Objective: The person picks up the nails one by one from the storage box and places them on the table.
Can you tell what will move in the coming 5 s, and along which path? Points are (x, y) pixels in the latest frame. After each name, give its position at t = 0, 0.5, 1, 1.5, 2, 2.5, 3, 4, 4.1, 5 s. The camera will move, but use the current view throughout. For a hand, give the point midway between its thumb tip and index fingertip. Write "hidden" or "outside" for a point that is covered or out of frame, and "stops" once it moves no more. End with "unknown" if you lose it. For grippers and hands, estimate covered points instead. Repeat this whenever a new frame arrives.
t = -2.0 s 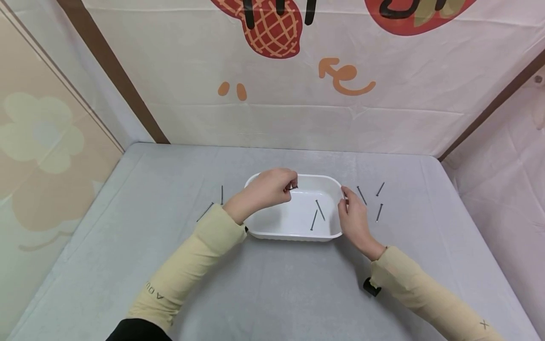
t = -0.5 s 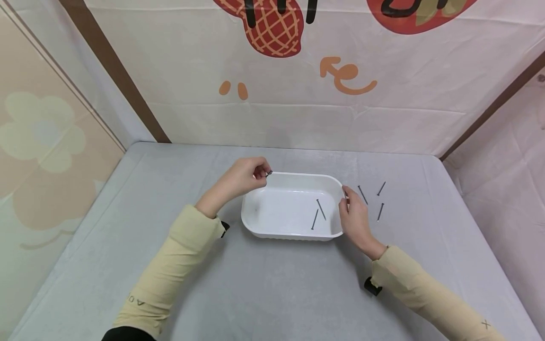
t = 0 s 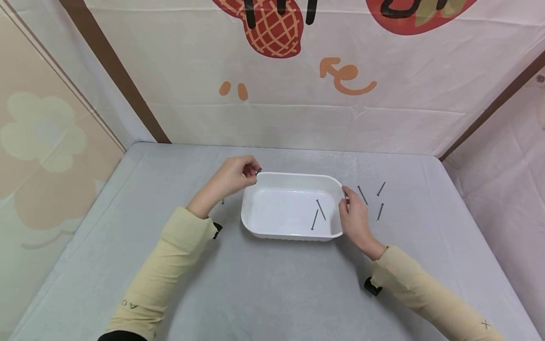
dark metal nail: (255, 174) (242, 174) (231, 172) (219, 177) (211, 180) (203, 181) (199, 184) (198, 193) stops
left hand: (245, 175) (234, 174) (222, 172) (211, 173) (203, 175) (195, 177) (191, 180) (189, 189) stops

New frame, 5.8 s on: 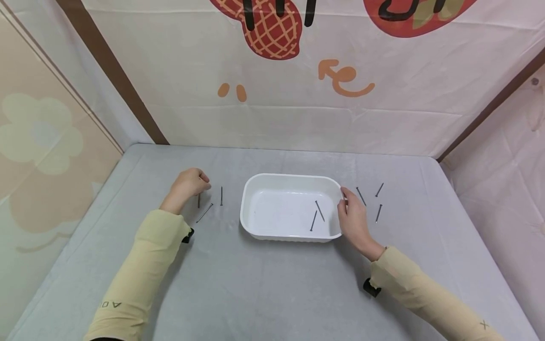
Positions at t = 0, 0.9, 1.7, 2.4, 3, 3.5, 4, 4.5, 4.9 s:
left hand: (197, 185) (212, 178) (226, 175) (240, 175) (252, 177) (261, 179) (271, 181) (281, 185) (290, 184)

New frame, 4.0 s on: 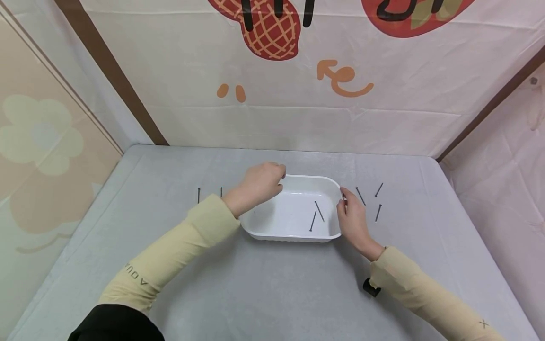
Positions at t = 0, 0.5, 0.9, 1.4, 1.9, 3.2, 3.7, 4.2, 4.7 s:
left hand: (270, 182) (281, 185) (289, 184) (300, 186) (305, 191) (309, 207) (310, 211) stops

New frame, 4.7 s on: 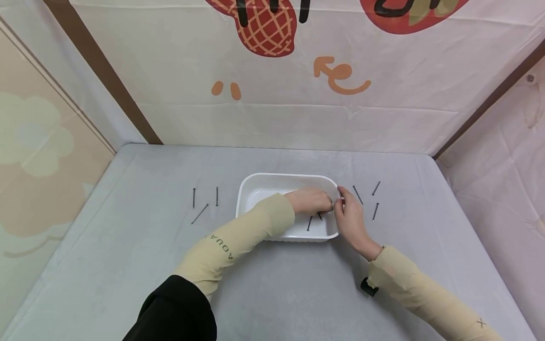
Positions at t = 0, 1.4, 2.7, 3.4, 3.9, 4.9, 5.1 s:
dark metal nail: (318, 212) (317, 207) (312, 201) (311, 201) (310, 200) (303, 197) (301, 196)
left hand: (308, 214) (307, 205) (297, 198) (297, 198) (295, 196) (286, 195) (284, 194)

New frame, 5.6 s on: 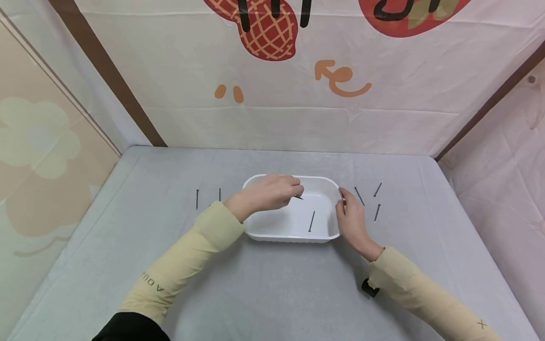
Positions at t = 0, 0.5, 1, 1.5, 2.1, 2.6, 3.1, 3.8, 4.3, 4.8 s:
dark metal nail: (295, 196) (291, 193) (285, 190) (278, 188) (266, 187) (257, 186) (249, 189) (237, 193) (230, 201) (224, 208)
left hand: (278, 194) (273, 191) (272, 189) (266, 188) (256, 187) (247, 187) (239, 188) (227, 192) (221, 197) (213, 204)

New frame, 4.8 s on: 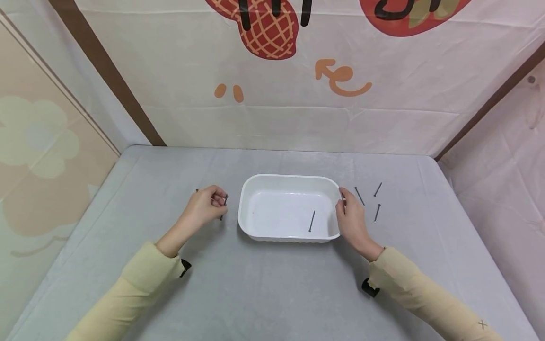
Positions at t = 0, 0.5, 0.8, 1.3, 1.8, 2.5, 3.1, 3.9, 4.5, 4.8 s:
dark metal nail: (224, 207) (222, 214) (222, 219) (221, 225) (219, 228) stops
left hand: (213, 203) (211, 209) (211, 212) (209, 218) (206, 221) (204, 223) (208, 213) (223, 202) (234, 200) (241, 201)

